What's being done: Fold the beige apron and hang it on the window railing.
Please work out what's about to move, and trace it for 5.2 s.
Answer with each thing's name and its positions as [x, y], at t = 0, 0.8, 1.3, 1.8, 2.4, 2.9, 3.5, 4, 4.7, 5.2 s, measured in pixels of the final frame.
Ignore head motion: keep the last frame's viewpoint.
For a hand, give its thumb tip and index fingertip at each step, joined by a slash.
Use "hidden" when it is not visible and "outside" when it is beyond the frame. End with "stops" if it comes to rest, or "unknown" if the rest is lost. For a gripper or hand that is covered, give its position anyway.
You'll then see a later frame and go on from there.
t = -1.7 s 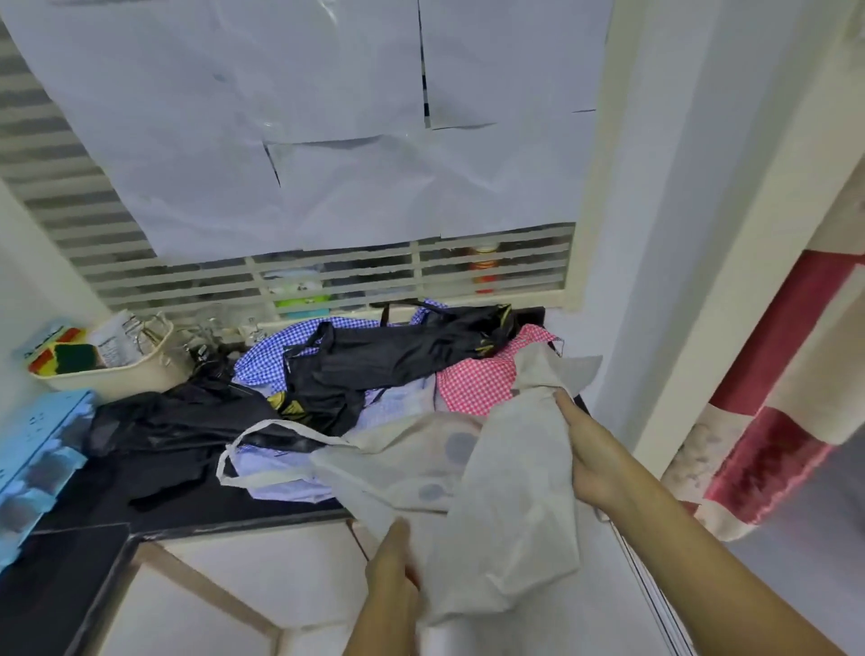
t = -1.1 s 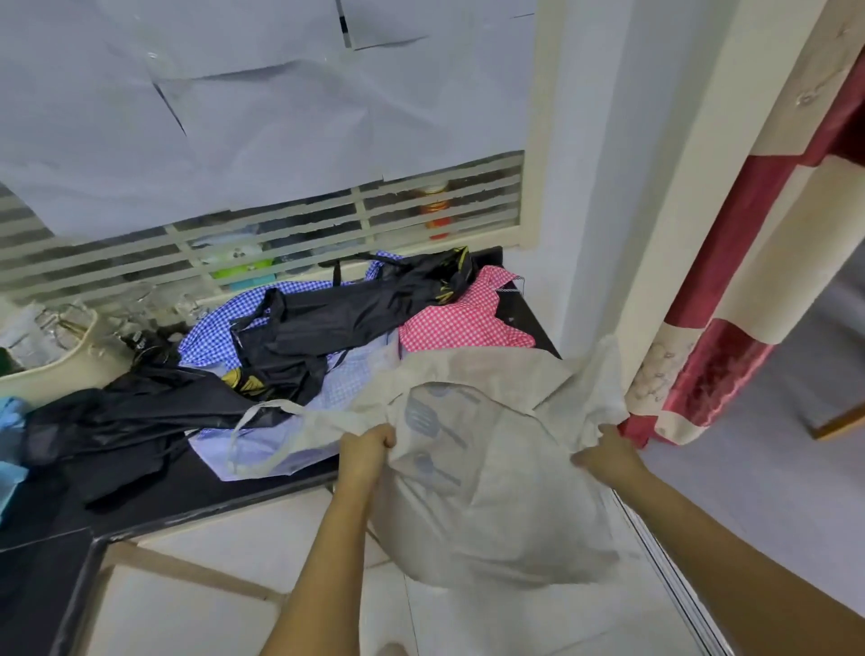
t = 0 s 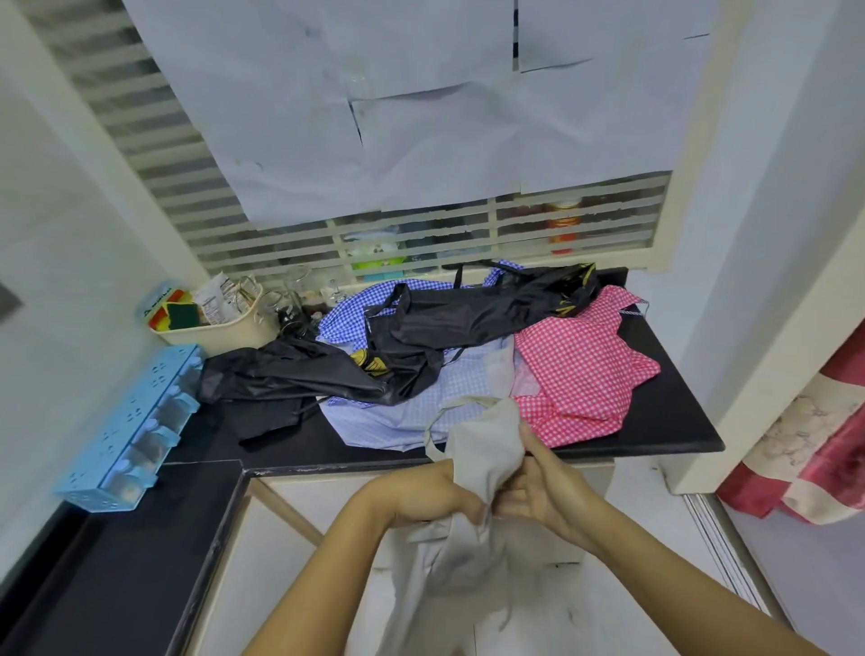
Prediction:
beige apron with utensil print: [457, 541] [493, 530] [492, 482] [555, 471] [481, 404] [455, 293] [467, 331] [458, 338] [476, 378] [482, 380]
left hand: [476, 517]/[493, 500] [473, 454]/[496, 441] [420, 398]/[441, 402] [469, 387]/[489, 404] [459, 300]/[481, 293] [371, 207]/[378, 225] [406, 262]/[409, 265] [394, 287]/[389, 293] [361, 367]/[371, 419] [381, 347]/[402, 353]
right hand: [510, 430]/[481, 457] [507, 412]/[478, 427] [577, 400]/[559, 396] [641, 351]/[608, 359] [563, 381]/[553, 384] [514, 168]/[507, 130] [498, 235]/[508, 246] [465, 295]/[461, 268] [469, 357]/[467, 344] [477, 386]/[478, 344]

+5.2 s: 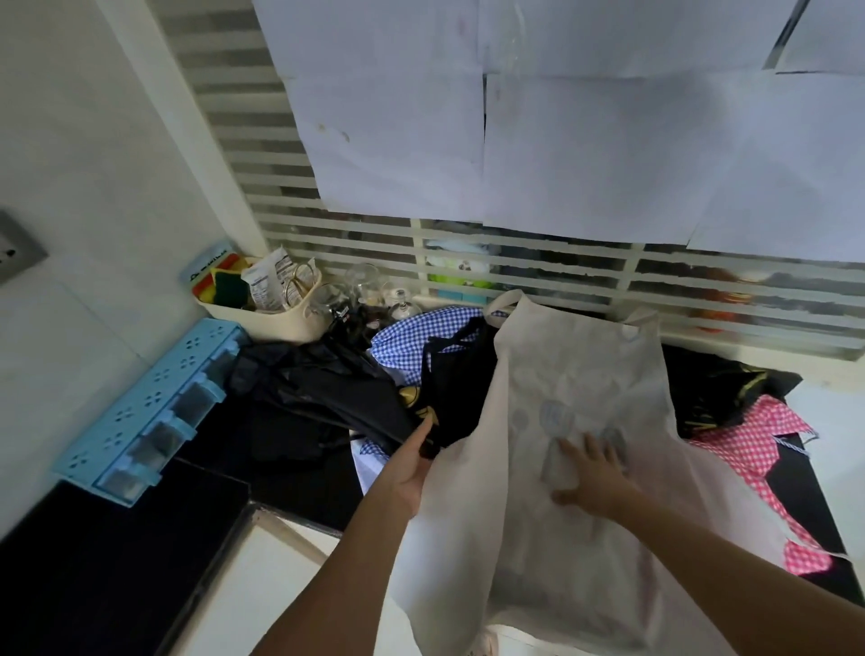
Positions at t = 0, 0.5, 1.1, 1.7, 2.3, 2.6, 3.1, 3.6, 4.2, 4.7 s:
beige apron with utensil print: [561, 500] [551, 490] [511, 461] [521, 482] [542, 487] [539, 485] [528, 488] [519, 500] [518, 564] [508, 611]
left hand: [441, 422]/[464, 434] [417, 415]/[423, 394] [296, 336]/[302, 311] [544, 508]/[504, 439] [518, 520]/[485, 447] [473, 508]/[460, 446] [576, 604]/[524, 492] [546, 623]/[532, 508] outside outside
right hand: [548, 492]/[563, 430] [556, 486]/[573, 425] [557, 480]/[567, 417] [640, 471]/[632, 426] [760, 448]/[764, 459] [724, 492]/[746, 450] outside outside outside outside

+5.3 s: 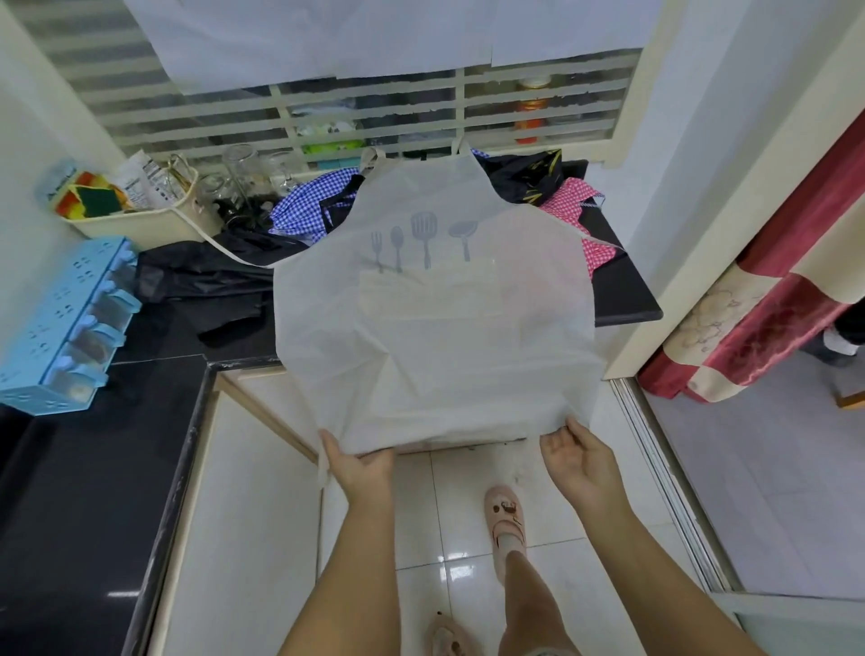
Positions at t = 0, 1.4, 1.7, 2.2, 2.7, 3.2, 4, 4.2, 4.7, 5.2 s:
beige apron with utensil print: [432, 318] [432, 253] [434, 220] [440, 237] [428, 226] [429, 236] [435, 251] [432, 246] [434, 258] [428, 271]
left hand: [331, 418]/[349, 404] [256, 220]/[260, 218] [292, 184]/[302, 173] [312, 176]/[315, 189] [340, 189]/[351, 191] [335, 292]/[338, 307] [282, 317]/[282, 323] [264, 308]/[272, 322] [395, 293]/[384, 265] [493, 312]/[464, 283]
right hand: [578, 426]/[567, 399] [591, 187]/[582, 193] [564, 138]/[556, 149] [542, 153]/[533, 169] [486, 194]/[483, 195] [462, 289]/[461, 309] [547, 294]/[548, 293] [549, 290]/[546, 291] [582, 274]/[582, 274] [580, 282]/[587, 287]

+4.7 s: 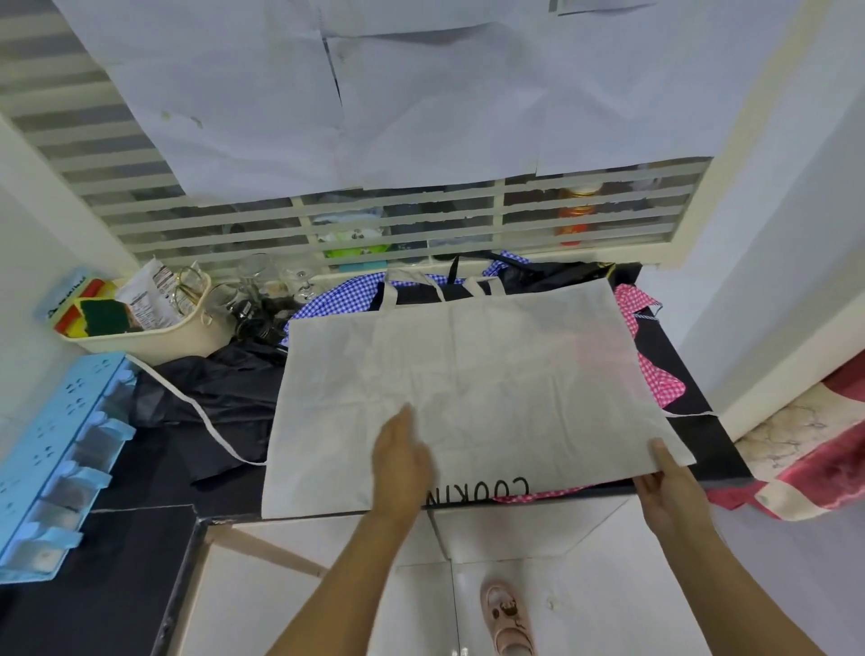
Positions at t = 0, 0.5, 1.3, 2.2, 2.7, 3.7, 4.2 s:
beige apron with utensil print: [466, 399] [458, 405] [373, 380] [385, 424] [377, 429] [395, 425] [385, 442]
left hand: [419, 449]/[408, 410] [539, 476]/[502, 425] [245, 404]/[300, 416] [303, 457]/[298, 447] [164, 458]/[129, 478] [332, 566]/[340, 497] [339, 511]/[360, 490]
right hand: [654, 440]/[652, 432] [649, 442]/[655, 441] [287, 426]/[268, 372] [424, 492]/[439, 465] [420, 498]/[423, 455] [484, 500]/[444, 475] [488, 499]/[450, 447]

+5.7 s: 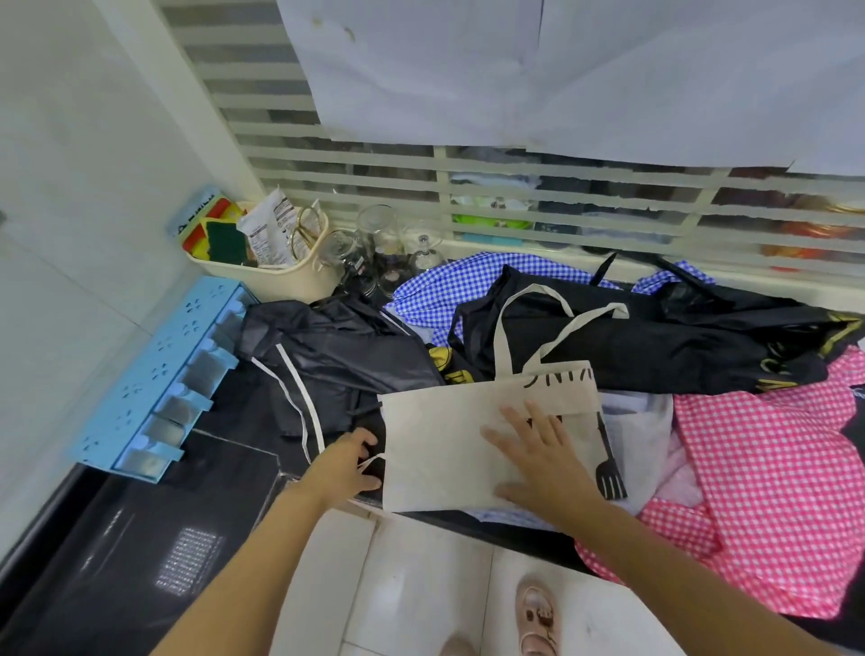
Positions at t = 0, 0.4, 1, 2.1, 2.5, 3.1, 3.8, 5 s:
beige apron with utensil print: [487, 440] [489, 443] [489, 460] [486, 443] [498, 446] [499, 446] [500, 446] [585, 471]
left hand: [377, 485]/[376, 447] [340, 480]/[326, 495] [398, 413]/[407, 414] [419, 440]/[414, 459] [437, 469]/[438, 493] [426, 464]/[379, 457] [422, 468]/[414, 482] [557, 423]/[536, 422]
right hand: [500, 503]/[489, 433] [492, 494]/[493, 416] [459, 401]/[443, 433] [439, 389]/[460, 413] [440, 442]/[441, 470] [430, 460]/[446, 427] [413, 531]/[428, 467] [640, 488]/[627, 490]

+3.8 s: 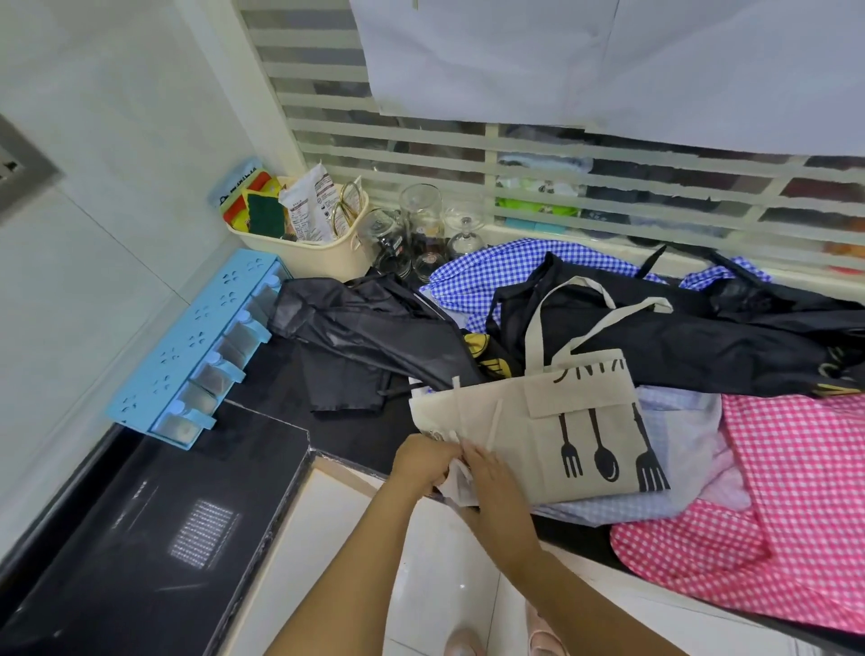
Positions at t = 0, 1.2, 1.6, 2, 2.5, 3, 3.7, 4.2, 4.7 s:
beige apron with utensil print: [538, 436] [627, 467] [623, 454] [629, 452] [623, 452] [626, 446] [630, 446] [640, 451] [645, 445]
left hand: [457, 452]/[449, 466] [597, 417]/[577, 414] [606, 419]/[582, 386] [675, 472]/[706, 421] [685, 427]/[663, 423] [657, 474]/[654, 431] [643, 465]/[654, 415] [594, 477]/[613, 453] [609, 418]/[577, 412]
right hand: [444, 514]/[461, 452] [687, 488]/[669, 490] [670, 465]/[675, 467] [686, 469]/[673, 498] [675, 454]/[669, 475] [696, 462]/[692, 470] [616, 499]/[631, 441] [676, 510]/[653, 470] [705, 447]/[706, 471]

